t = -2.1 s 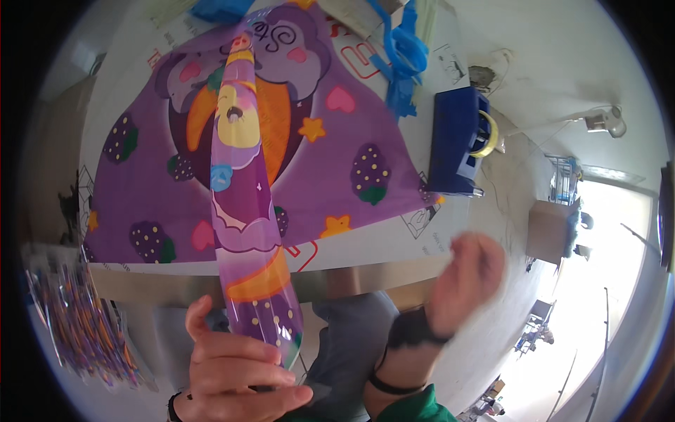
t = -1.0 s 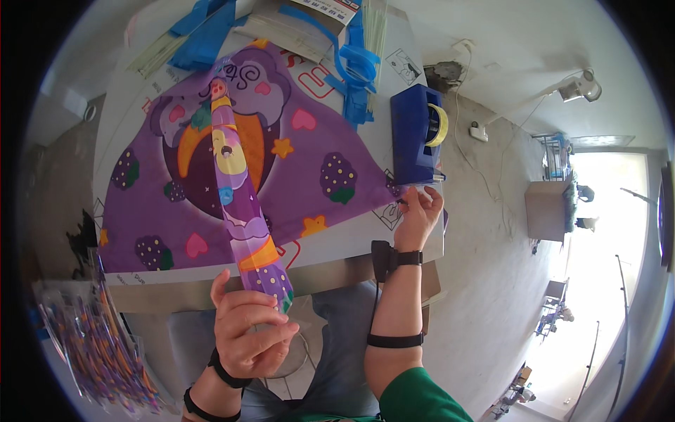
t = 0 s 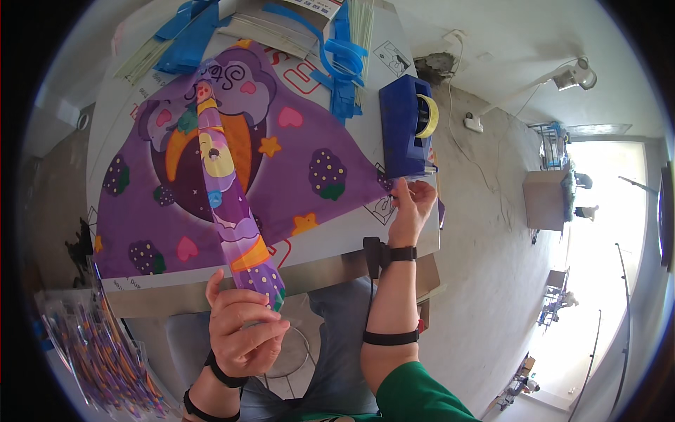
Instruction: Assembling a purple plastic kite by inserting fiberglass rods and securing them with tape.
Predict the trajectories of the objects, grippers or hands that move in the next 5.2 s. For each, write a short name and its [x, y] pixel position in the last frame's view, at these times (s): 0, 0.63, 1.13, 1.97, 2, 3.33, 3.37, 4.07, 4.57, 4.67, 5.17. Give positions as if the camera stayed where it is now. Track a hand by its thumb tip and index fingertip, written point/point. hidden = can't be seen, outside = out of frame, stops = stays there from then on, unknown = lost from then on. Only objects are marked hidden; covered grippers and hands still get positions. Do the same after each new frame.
left hand: [280, 329]/[285, 329] [281, 328]/[284, 329] [279, 327]/[283, 327] [267, 328]/[291, 322] [265, 327]/[290, 322] [243, 327]/[262, 313] [244, 328]/[263, 313] [239, 325]/[263, 321] [240, 324]/[263, 318] stops
right hand: [403, 180]/[415, 182] [397, 178]/[411, 182] [406, 186]/[423, 189] [300, 266]/[282, 247] [296, 269]/[277, 251] [283, 274]/[264, 257] [283, 274]/[265, 258] [277, 277]/[263, 260] [274, 317]/[266, 314] [275, 318]/[268, 315] [278, 319]/[272, 317]

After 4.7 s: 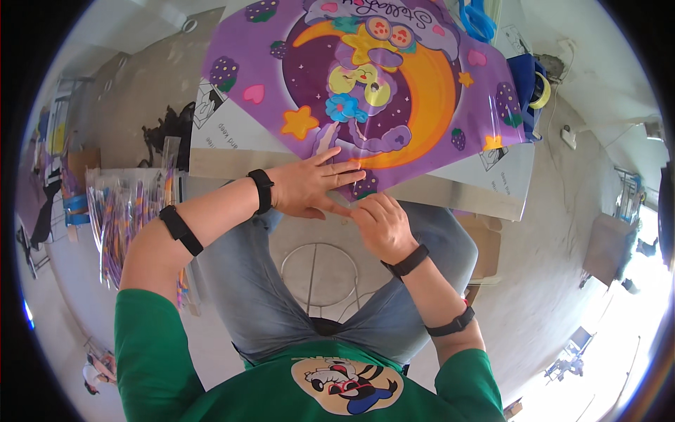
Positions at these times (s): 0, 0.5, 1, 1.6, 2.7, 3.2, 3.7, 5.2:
purple printed plastic kite: [364, 82] [363, 81] [362, 78] [365, 78] [363, 84] [363, 84] [364, 82] [370, 68]
left hand: [322, 218]/[351, 218] [325, 218]/[356, 217] [335, 207]/[364, 181] [335, 192]/[355, 179] [334, 190]/[344, 189] [336, 197]/[358, 195] [336, 196]/[358, 195] [334, 178]/[350, 156]
right hand: [361, 222]/[358, 214] [363, 224]/[360, 218] [364, 222]/[361, 214] [371, 204]/[372, 199] [370, 187]/[372, 182] [369, 186]/[373, 181] [367, 184]/[373, 179] [503, 145]/[503, 140]

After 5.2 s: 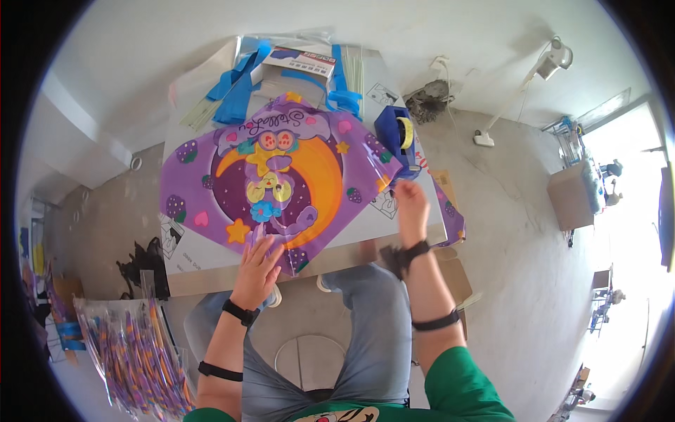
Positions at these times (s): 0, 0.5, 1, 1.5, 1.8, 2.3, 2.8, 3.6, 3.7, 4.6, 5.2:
left hand: [280, 270]/[284, 249] [284, 260]/[277, 233] [282, 252]/[276, 227] [282, 252]/[277, 230] [286, 251]/[280, 228] [289, 254]/[287, 231] [295, 256]/[287, 230] [298, 261]/[287, 230] [298, 261]/[287, 231] [299, 263]/[290, 232] [277, 261]/[285, 246]
right hand: [399, 187]/[398, 184] [415, 158]/[414, 162] [420, 171]/[420, 176] [413, 180]/[412, 185] [414, 195]/[413, 195] [305, 273]/[303, 278] [304, 273]/[303, 277] [303, 277]/[302, 277] [302, 278]/[302, 277] [305, 276]/[316, 275] [322, 280]/[321, 278]

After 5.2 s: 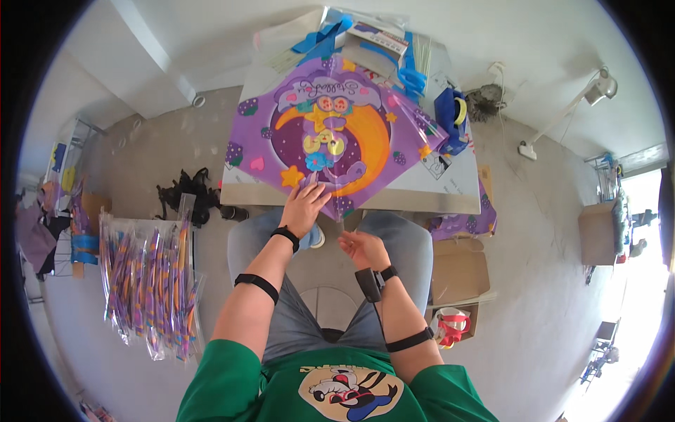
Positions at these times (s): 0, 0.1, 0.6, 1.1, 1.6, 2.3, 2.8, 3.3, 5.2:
purple printed plastic kite: [332, 137] [332, 137] [326, 135] [320, 137] [299, 109] [298, 125] [304, 131] [320, 128] [321, 133]
left hand: [316, 207]/[327, 195] [316, 206]/[327, 195] [298, 214]/[293, 210] [311, 212]/[326, 214] [314, 140]/[350, 131] [272, 145]/[241, 131] [298, 159]/[294, 138] [310, 165]/[305, 148] unknown
right hand: [352, 233]/[351, 231] [354, 236]/[352, 235] [320, 216]/[324, 187] [300, 189]/[306, 190] [401, 161]/[377, 155] [362, 183]/[351, 182] [322, 207]/[323, 186] [426, 157]/[430, 144] [330, 210]/[329, 205]

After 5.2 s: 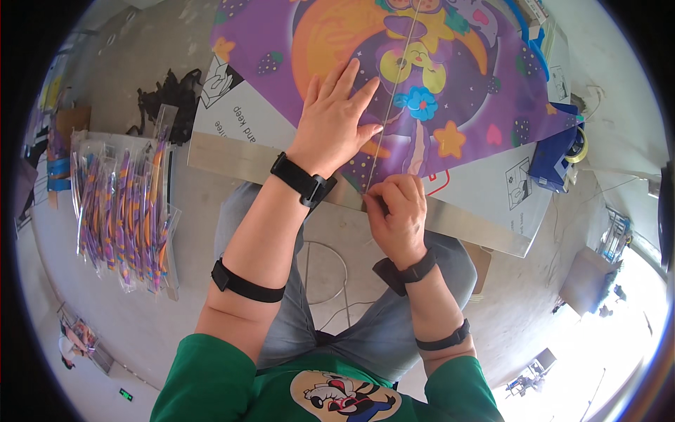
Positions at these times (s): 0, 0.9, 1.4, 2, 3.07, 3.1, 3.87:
purple printed plastic kite: [399, 69] [399, 69] [400, 67] [387, 86] outside outside hidden
right hand: [374, 198]/[377, 194] [369, 195]/[381, 182] [366, 192]/[381, 180] [369, 210]/[367, 188] unknown

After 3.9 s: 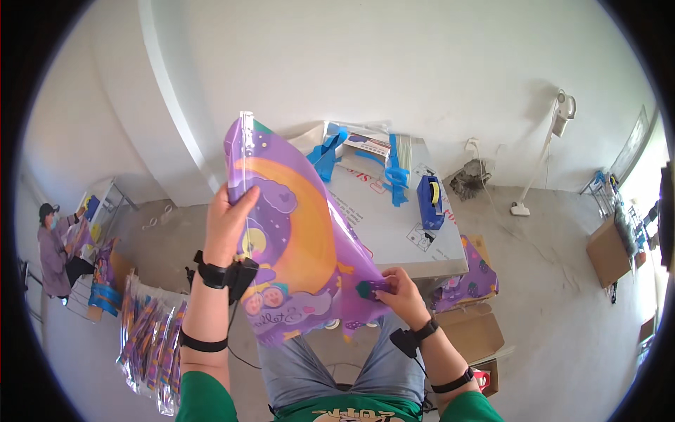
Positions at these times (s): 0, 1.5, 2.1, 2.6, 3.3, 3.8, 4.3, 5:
purple printed plastic kite: [290, 243] [328, 247] [324, 244] [334, 247] stops
thin fiberglass rod with connector: hidden hidden hidden hidden hidden hidden [350, 229] [373, 227]
thin fiberglass rod: hidden hidden hidden hidden hidden hidden [343, 229] [353, 242]
left hand: [256, 191]/[252, 186] [319, 250]/[315, 228] [307, 243]/[306, 225] [361, 175]/[362, 173] [361, 172]/[363, 173] [358, 163]/[360, 164] [325, 217]/[327, 218] [335, 232]/[339, 231]
right hand: [375, 294]/[379, 275] [427, 240]/[429, 237] [379, 232]/[378, 231] [370, 224]/[369, 222] [370, 223]/[368, 222] [369, 222]/[367, 221] [380, 227]/[382, 224] [407, 243]/[407, 243]

